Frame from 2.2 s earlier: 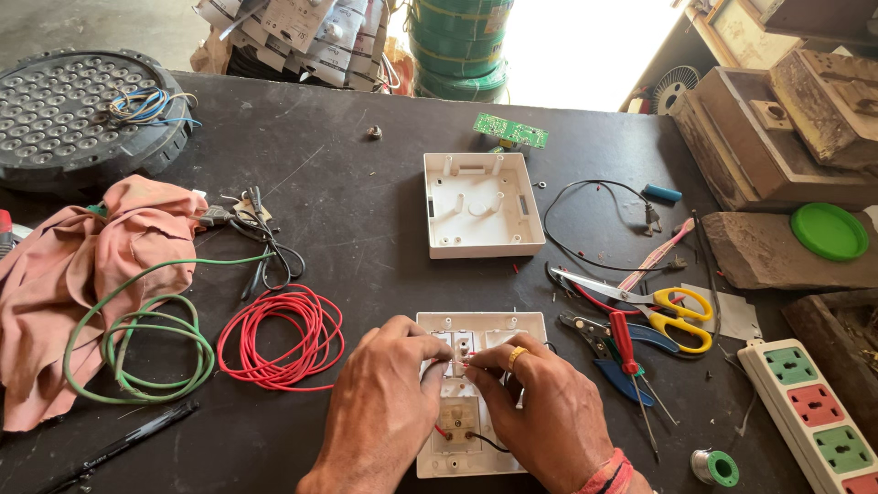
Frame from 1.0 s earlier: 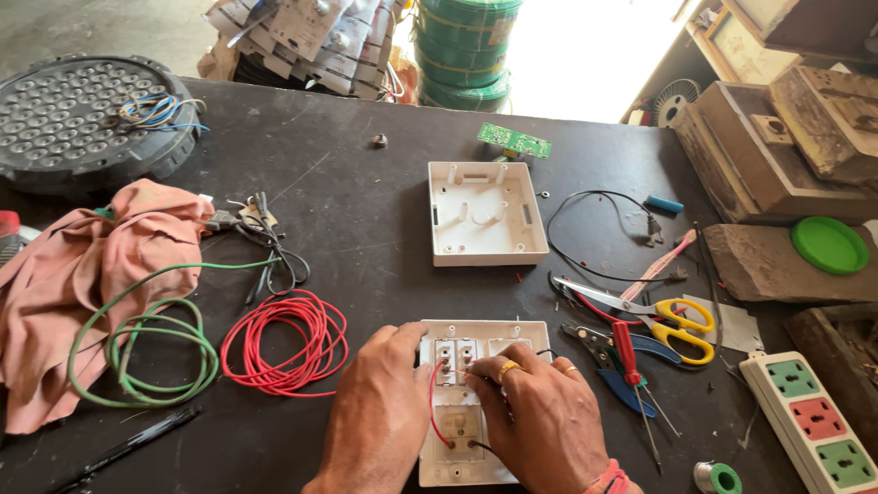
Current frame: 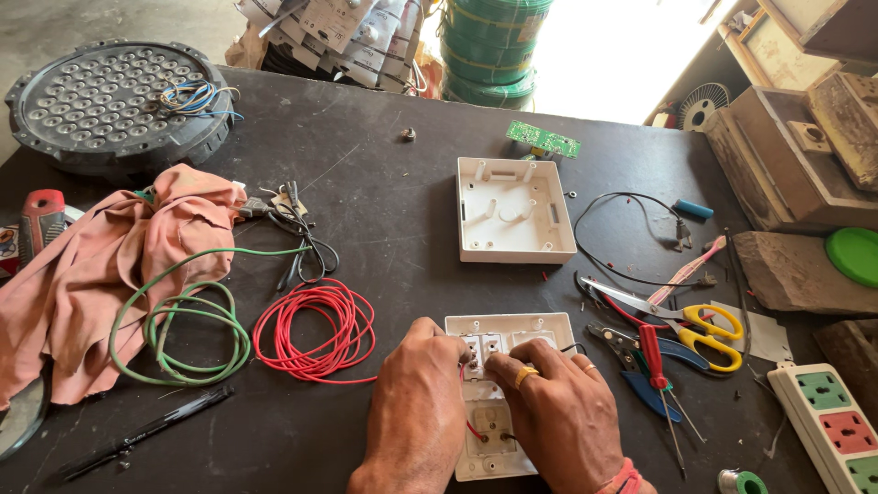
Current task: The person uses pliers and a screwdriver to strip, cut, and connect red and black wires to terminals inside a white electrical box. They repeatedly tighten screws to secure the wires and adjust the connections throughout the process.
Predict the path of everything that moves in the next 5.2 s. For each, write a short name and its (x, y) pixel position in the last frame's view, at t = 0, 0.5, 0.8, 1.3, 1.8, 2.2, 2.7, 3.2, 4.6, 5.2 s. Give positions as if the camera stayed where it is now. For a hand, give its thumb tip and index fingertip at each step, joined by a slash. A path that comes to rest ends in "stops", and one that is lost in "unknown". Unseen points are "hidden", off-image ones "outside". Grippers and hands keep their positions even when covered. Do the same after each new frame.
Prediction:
red-handled screwdriver: (658, 381) (658, 381) (663, 353) (671, 300) (502, 334) (500, 336) (500, 338) (488, 345) (476, 355) (473, 353)
left hand: (448, 367)/(467, 346) (458, 365)/(457, 348) (449, 370)/(446, 346) (459, 372)/(455, 353) (443, 373)/(450, 369) (445, 375)/(452, 371) (446, 380)/(450, 371) (443, 382)/(452, 377) stops
right hand: (501, 379)/(488, 364) (489, 373)/(484, 351) (558, 333)/(551, 301) (663, 304)/(662, 287) (522, 335)/(530, 280) (534, 344)/(531, 276) (524, 348)/(523, 283) (511, 346)/(508, 292) (505, 353)/(490, 300) (500, 353)/(487, 297)

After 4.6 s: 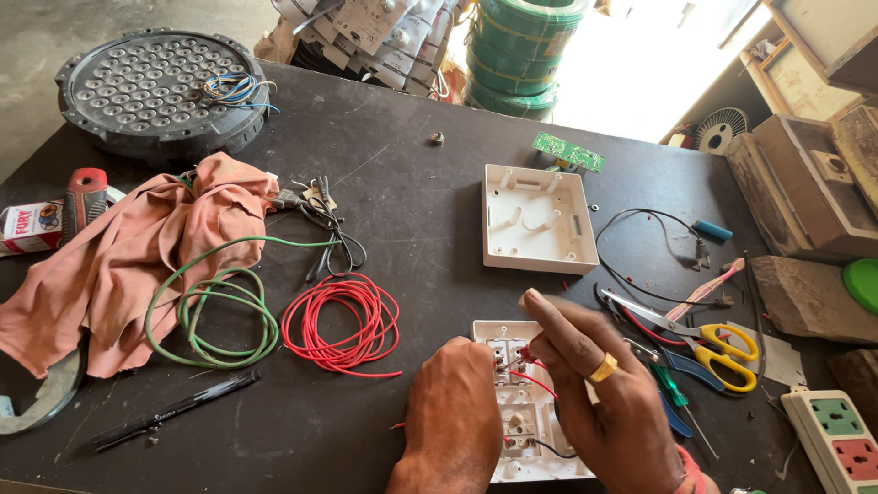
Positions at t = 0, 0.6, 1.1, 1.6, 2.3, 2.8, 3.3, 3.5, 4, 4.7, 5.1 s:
red-handled screwdriver: (528, 353) (525, 351) (527, 348) (534, 344) (542, 341) (535, 345) (540, 341) (525, 349) (522, 356) (675, 327) (667, 352)
left hand: (475, 381)/(479, 378) (476, 381)/(481, 382) (477, 384)/(482, 381) (473, 387)/(478, 384) (475, 386)/(478, 383) (475, 386)/(481, 382) (475, 380)/(481, 382) (480, 377)/(484, 381) (474, 390)/(479, 387) (477, 377)/(481, 377) (544, 371)/(532, 354)
right hand: (545, 355)/(536, 301) (540, 354)/(534, 298) (531, 363)/(528, 304) (543, 343)/(542, 297) (531, 349)/(541, 299) (540, 354)/(541, 305) (531, 350)/(541, 302) (527, 361)/(528, 313) (539, 357)/(537, 310) (710, 290)/(707, 266) (621, 344)/(620, 331)

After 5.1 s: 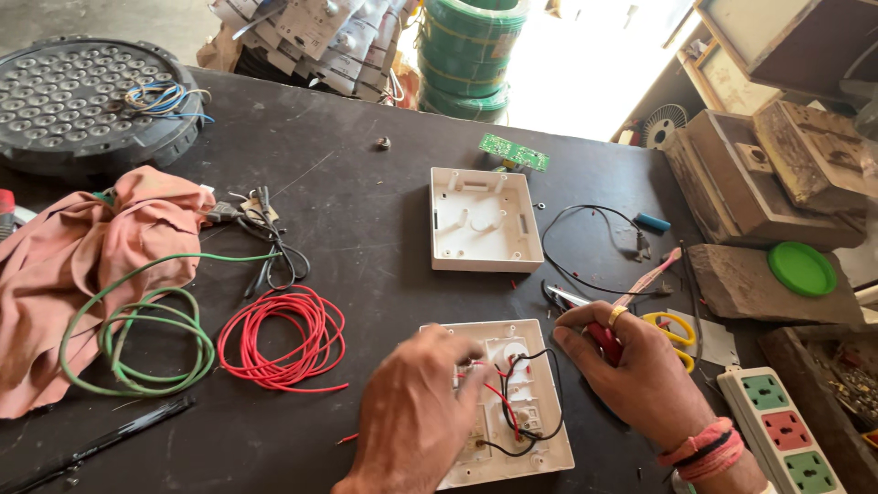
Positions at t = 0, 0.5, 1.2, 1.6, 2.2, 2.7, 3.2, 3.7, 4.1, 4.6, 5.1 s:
red-handled screwdriver: (604, 340) (608, 361) (605, 348) (583, 398) (606, 400) (569, 393) (616, 299) (584, 313) (611, 298) (580, 309) (567, 312)
white switch plate with terminals: (495, 402) (503, 394) (503, 391) (502, 391) (505, 387) (506, 392) (508, 392) (504, 395) (498, 385) stops
black socket wire: (506, 409) (506, 409) (506, 409) (532, 404) (538, 404) (528, 434) (544, 399) stops
short black wire piece: (558, 390) (558, 390) (566, 386) (560, 363) (578, 388) (504, 391) (487, 354) stops
left hand: (486, 369)/(475, 352) (487, 406)/(494, 396) (519, 439)/(520, 391) (514, 428)/(528, 378) (512, 410)/(508, 380) (512, 402)/(515, 304) (502, 348)/(497, 335) (490, 353)/(487, 340) stops
right hand: (561, 335)/(561, 322) (555, 381)/(588, 376) (562, 351)/(571, 339) (536, 423)/(550, 423) (586, 437)/(579, 426) (526, 426)/(511, 404) (628, 292)/(651, 260) (599, 308)/(605, 271) (634, 296)/(640, 248) (597, 309)/(593, 259) (578, 314)/(577, 266)

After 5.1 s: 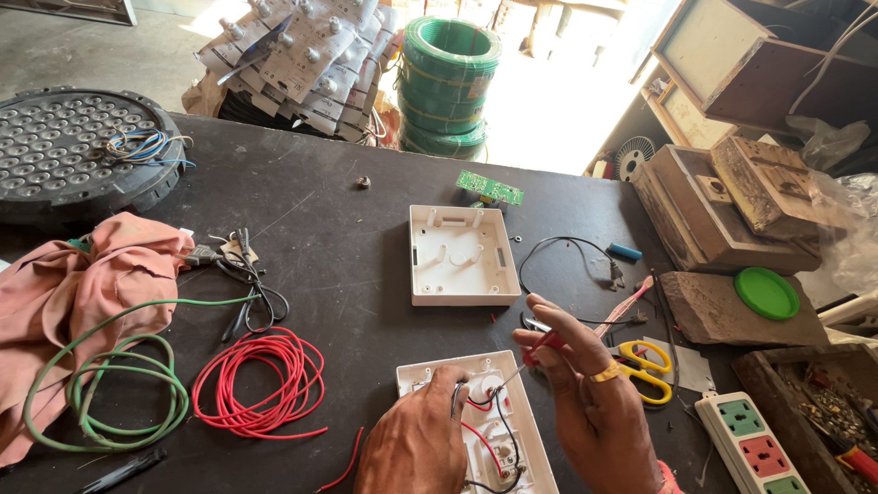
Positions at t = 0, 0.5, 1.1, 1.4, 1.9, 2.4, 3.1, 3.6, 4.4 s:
red-handled screwdriver: (535, 353) (533, 355) (539, 354) (540, 356) (534, 354) (530, 357) (537, 347) (563, 348) (540, 426)
black socket wire: (513, 440) (513, 440) (513, 440) (513, 440) (513, 440) (513, 440) (513, 440) (513, 440) (513, 469)
left hand: (463, 392)/(458, 377) (462, 391)/(455, 375) (464, 388)/(456, 377) (463, 390)/(455, 379) (464, 390)/(455, 380) (464, 393)/(457, 378) (464, 392)/(457, 384) (468, 391)/(459, 380) (465, 391)/(447, 401)
right hand: (546, 354)/(543, 307) (549, 356)/(548, 307) (545, 351)/(557, 310) (546, 350)/(559, 309) (539, 349)/(550, 308) (540, 352)/(543, 309) (561, 342)/(551, 302) (566, 348)/(547, 338) (492, 436)/(498, 424)

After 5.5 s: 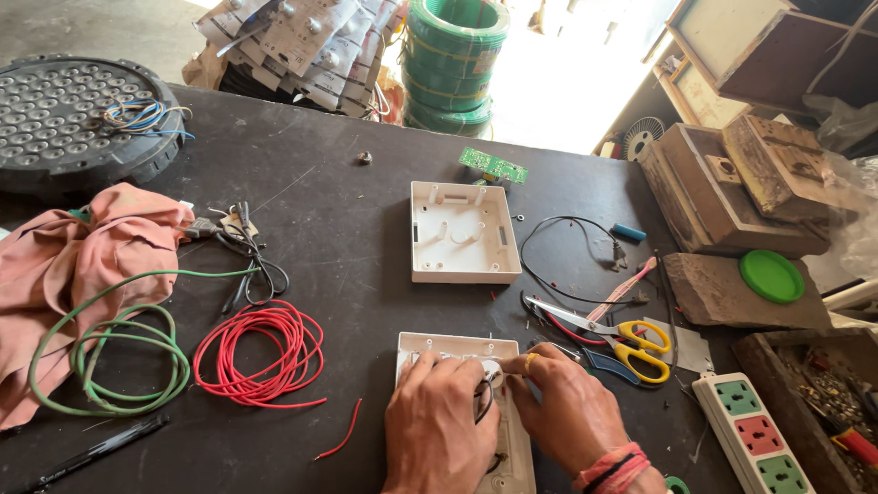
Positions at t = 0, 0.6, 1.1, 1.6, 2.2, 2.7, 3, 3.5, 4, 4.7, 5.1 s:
red-handled screwdriver: hidden hidden hidden hidden (561, 382) (540, 396) (571, 378) (661, 342) (645, 419) stops
blue-handled wire stripper pliers: (590, 360) (590, 360) (590, 360) (590, 360) (590, 360) (590, 360) (590, 360) (590, 360) (590, 360) (589, 365) (591, 342)
black socket wire: (495, 460) (496, 460) (496, 461) (501, 448) (492, 416) (496, 424) (491, 423) (498, 448) (493, 446) (498, 439) (498, 435)
short black wire piece: (486, 398) (479, 400) (477, 394) (464, 394) (458, 368) (315, 300) (287, 298) stops
left hand: (490, 398)/(480, 382) (492, 402)/(470, 378) (484, 395)/(462, 373) (484, 393)/(465, 369) (484, 372)/(466, 362) (334, 296)/(308, 280) (452, 361)/(416, 303) (502, 387)/(500, 384) (504, 390)/(498, 383) (507, 393)/(506, 382) (502, 391)/(511, 394)
right hand: (511, 381)/(505, 366) (513, 379)/(516, 367) (513, 380)/(516, 369) (520, 383)/(509, 362) (516, 379)/(509, 387) (517, 377)/(512, 384) (516, 387)/(512, 393) (607, 335)/(612, 338) (619, 347)/(632, 340) (578, 386)/(591, 350) (587, 358)/(605, 354)

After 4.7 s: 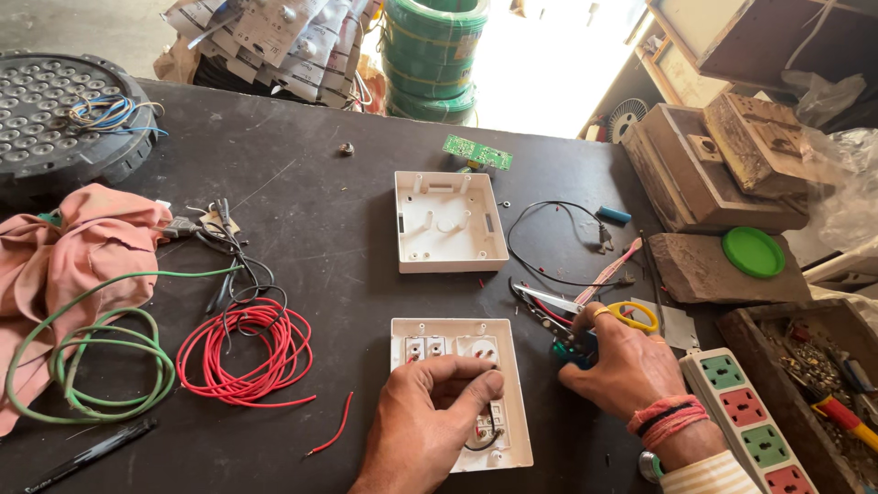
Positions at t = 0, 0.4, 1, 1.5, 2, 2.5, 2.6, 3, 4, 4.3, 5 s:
blue-handled wire stripper pliers: (578, 351) (579, 329) (510, 372) (506, 381) (502, 386) (530, 382) (626, 328) (558, 336) (515, 385) (513, 384) (557, 368)
black socket wire: (490, 428) (490, 424) (486, 419) (487, 422) (484, 417) (490, 410) (488, 413) (481, 423) (485, 411) stops
left hand: (498, 381)/(497, 371) (493, 380)/(503, 383) (472, 365)/(479, 357) (475, 366)/(478, 361) (474, 362)/(474, 367) (485, 366)/(480, 359) (511, 420)/(508, 413) (490, 383)/(494, 375) (485, 362)/(470, 349) (483, 368)/(482, 373) (488, 369)/(486, 357)
right hand: (570, 372)/(583, 336) (578, 343)/(596, 339) (523, 391)/(505, 347) (518, 399)/(505, 360) (495, 388)/(511, 380) (526, 383)/(524, 363) (612, 323)/(607, 312) (548, 342)/(552, 317) (509, 394)/(510, 367) (501, 384)/(516, 373) (525, 362)/(560, 341)

